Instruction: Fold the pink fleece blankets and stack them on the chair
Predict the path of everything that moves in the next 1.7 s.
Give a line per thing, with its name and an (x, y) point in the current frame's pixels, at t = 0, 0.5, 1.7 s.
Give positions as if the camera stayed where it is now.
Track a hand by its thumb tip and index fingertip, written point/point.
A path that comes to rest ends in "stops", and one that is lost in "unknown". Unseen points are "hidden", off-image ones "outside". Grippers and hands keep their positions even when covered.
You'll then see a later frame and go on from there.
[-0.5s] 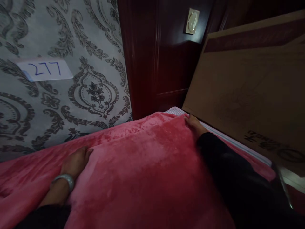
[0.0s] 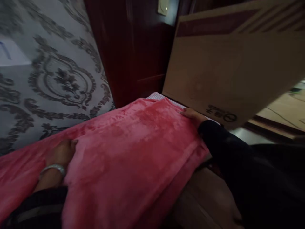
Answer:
pink fleece blanket: (93, 178) (91, 165) (105, 185)
left hand: (76, 140)/(74, 147) (88, 140)/(86, 137) outside
right hand: (179, 113)/(181, 115) (196, 121)/(197, 121) (202, 126)/(203, 125)

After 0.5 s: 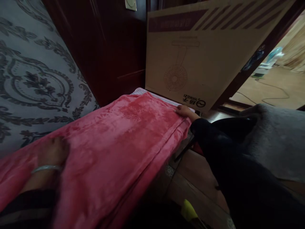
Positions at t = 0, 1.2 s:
pink fleece blanket: (79, 162) (94, 176)
left hand: (73, 140)/(70, 139) (110, 227)/(111, 212)

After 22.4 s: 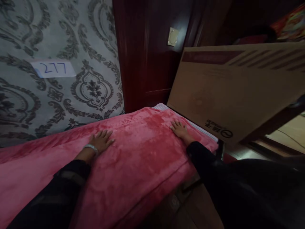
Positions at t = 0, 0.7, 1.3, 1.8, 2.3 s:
pink fleece blanket: (98, 169) (86, 166) (87, 164) (82, 175) (75, 184)
left hand: (115, 141)/(117, 136) (124, 214)/(131, 191) (126, 214)/(131, 190) (129, 214)/(132, 190) (116, 218)/(126, 196)
right hand: (172, 126)/(172, 122) (202, 133)/(202, 131) (202, 134)/(202, 134) (204, 135)/(206, 135) (204, 134)/(206, 135)

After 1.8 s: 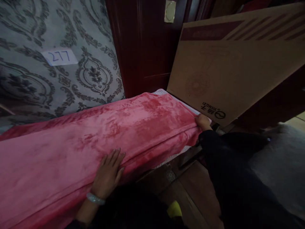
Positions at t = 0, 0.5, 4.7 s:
pink fleece blanket: (91, 145) (86, 151) (100, 149)
left hand: (122, 166)/(125, 153) (113, 167)/(121, 157) (61, 204)/(69, 185)
right hand: (196, 117)/(198, 117) (196, 116)/(198, 117) (119, 134)/(119, 128)

